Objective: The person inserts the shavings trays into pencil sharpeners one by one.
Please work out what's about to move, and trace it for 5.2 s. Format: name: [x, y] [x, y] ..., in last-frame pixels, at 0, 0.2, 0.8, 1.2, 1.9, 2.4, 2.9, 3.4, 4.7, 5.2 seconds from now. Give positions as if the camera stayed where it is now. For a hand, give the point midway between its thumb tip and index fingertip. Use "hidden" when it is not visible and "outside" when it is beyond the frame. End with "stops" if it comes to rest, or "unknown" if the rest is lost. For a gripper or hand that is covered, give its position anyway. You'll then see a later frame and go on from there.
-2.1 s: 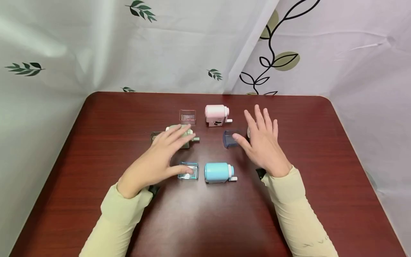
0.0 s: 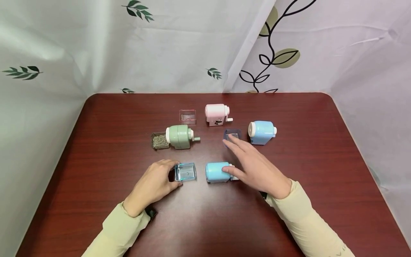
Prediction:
clear light blue shavings tray: [186, 172] [186, 172] [191, 173] [193, 173] [201, 175] [201, 173] [201, 174] [202, 174] [206, 173] [206, 174]
left hand: [177, 176] [178, 176] [183, 177] [185, 177] [192, 178] [193, 176] [193, 177] [195, 178] [203, 177] [204, 177]
right hand: [221, 156] [218, 162] [213, 173] [215, 174] [219, 175] stops

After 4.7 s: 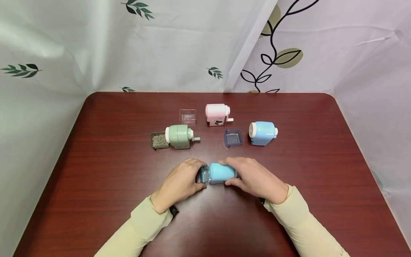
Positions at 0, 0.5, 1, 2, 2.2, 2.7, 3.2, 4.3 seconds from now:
left hand: [202, 177] [203, 178] [205, 178] [210, 175] [211, 174] [211, 174] [202, 171] [153, 145]
right hand: [219, 177] [219, 177] [219, 177] [219, 177] [218, 177] [217, 176] [215, 175] [202, 136]

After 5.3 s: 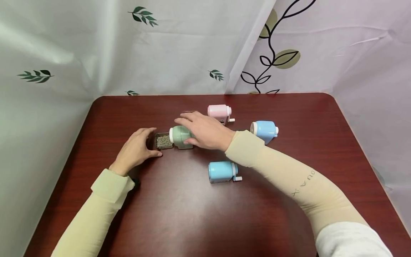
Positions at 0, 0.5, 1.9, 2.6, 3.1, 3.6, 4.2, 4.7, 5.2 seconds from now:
left hand: [154, 141] [155, 143] [155, 143] [161, 143] [162, 144] [162, 143] [165, 143] [169, 142] [172, 144]

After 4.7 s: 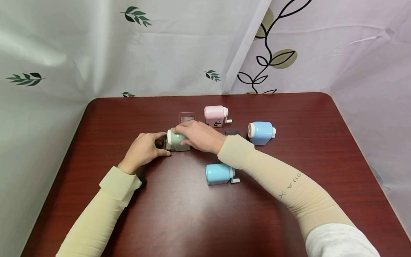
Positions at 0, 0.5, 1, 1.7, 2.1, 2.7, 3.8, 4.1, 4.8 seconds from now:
left hand: [165, 144] [168, 146] [170, 145] [171, 147] [172, 147] [171, 146] [172, 132] [179, 126] [209, 122]

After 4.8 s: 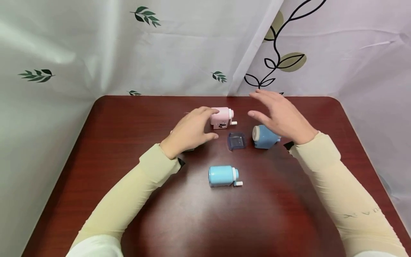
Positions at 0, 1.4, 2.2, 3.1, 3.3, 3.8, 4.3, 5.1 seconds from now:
dark blue shavings tray: [236, 141] [237, 142] [236, 137] [243, 140] [244, 141] [245, 141] [247, 142] [248, 141]
left hand: [215, 123] [234, 146] [230, 139] [238, 141] [240, 142] [242, 143] [245, 142] [247, 142]
right hand: [248, 103] [260, 124] [261, 134] [266, 133] stops

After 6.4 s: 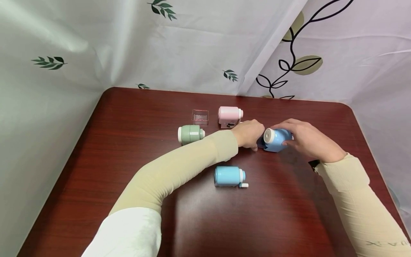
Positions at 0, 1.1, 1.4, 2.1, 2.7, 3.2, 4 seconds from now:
left hand: [258, 144] [259, 143] [260, 142] [262, 144] [265, 140] stops

